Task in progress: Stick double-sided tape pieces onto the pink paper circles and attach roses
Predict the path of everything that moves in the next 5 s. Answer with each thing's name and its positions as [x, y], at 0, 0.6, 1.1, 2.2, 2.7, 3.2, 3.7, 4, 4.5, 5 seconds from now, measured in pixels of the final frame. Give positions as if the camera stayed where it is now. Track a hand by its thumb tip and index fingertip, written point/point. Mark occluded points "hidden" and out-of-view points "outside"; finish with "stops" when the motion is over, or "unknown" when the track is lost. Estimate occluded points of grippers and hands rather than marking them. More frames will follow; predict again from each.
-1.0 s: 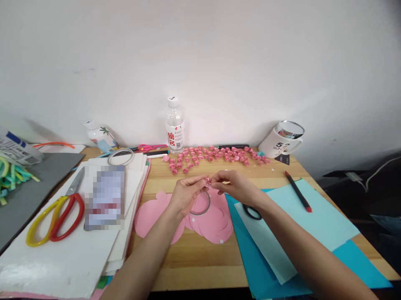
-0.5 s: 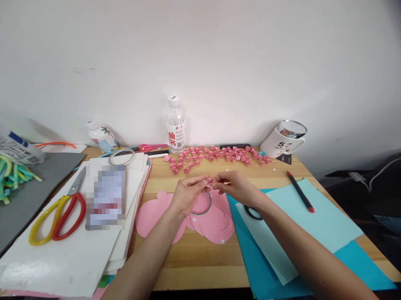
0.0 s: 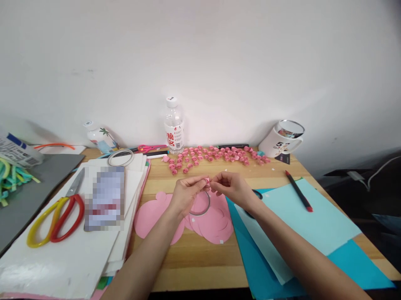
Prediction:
right hand: [210, 185]/[213, 188] [214, 185]/[216, 187] [214, 187]/[218, 185] [212, 186]/[210, 190] [213, 187]/[211, 191] [213, 188]/[211, 191] [213, 188]/[211, 191] [219, 185]/[218, 189] stops

